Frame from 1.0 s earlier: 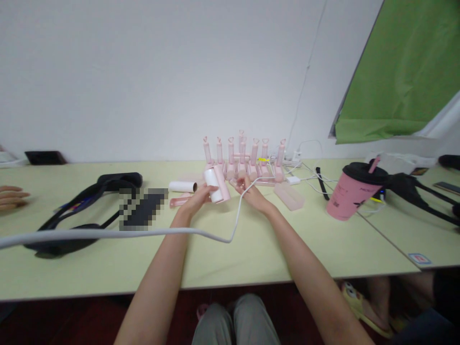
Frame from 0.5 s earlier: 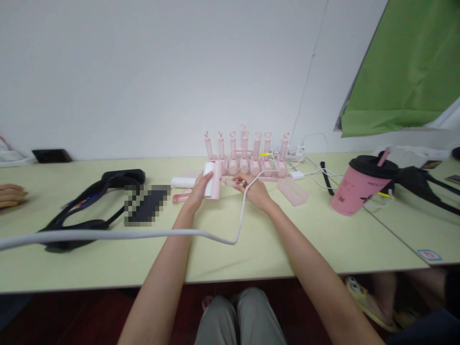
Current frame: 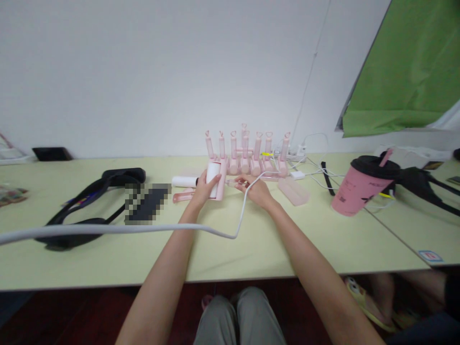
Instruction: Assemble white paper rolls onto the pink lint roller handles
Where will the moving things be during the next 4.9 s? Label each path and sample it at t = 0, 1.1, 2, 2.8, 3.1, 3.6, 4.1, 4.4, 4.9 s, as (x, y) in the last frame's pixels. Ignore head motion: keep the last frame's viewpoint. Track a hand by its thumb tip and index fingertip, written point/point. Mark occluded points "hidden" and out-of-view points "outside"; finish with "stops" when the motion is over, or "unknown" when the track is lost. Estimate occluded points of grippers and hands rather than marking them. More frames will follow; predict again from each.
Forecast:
pink lint roller with white paper roll: (217, 179) (226, 190) (215, 177) (203, 164) (205, 166) (193, 164) (199, 165) (205, 167) (196, 166)
translucent pink lint roller cover: (293, 192) (293, 192) (293, 192) (261, 192) (244, 192) (236, 204) (231, 198) (236, 194) (241, 205)
left hand: (220, 175)/(217, 171) (229, 185)/(225, 180) (227, 180)/(230, 180) (202, 172)/(203, 175) (204, 172)/(205, 177) (193, 169)/(194, 175) (202, 173)/(198, 173) (210, 176)/(204, 172) (202, 173)/(198, 173)
right hand: (237, 186)/(235, 182) (237, 194)/(236, 198) (230, 195)/(229, 179) unknown

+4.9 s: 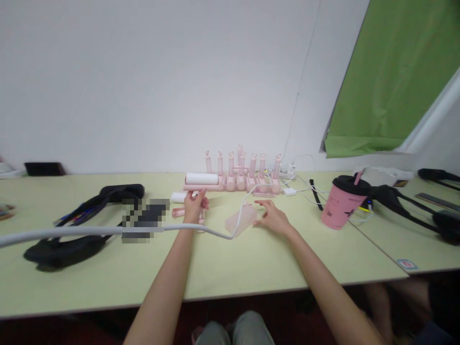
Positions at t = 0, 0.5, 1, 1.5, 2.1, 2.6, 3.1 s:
pink lint roller with white paper roll: (201, 183) (208, 184) (232, 196) (233, 201) (235, 206) (237, 210) (240, 208)
translucent pink lint roller cover: (241, 219) (239, 197) (242, 190) (241, 195) (241, 199) (240, 205) (242, 204)
left hand: (207, 190)/(202, 189) (209, 191)/(206, 192) (232, 205)/(228, 208) (232, 208)/(228, 215) (233, 215)/(231, 217) (237, 215)/(235, 220) (233, 214)/(231, 215)
right hand: (255, 225)/(255, 205) (240, 207)/(241, 195) (240, 201)/(243, 193) (243, 203)/(245, 190) (243, 206)/(247, 191) (239, 214)/(241, 198) (244, 205)/(247, 195)

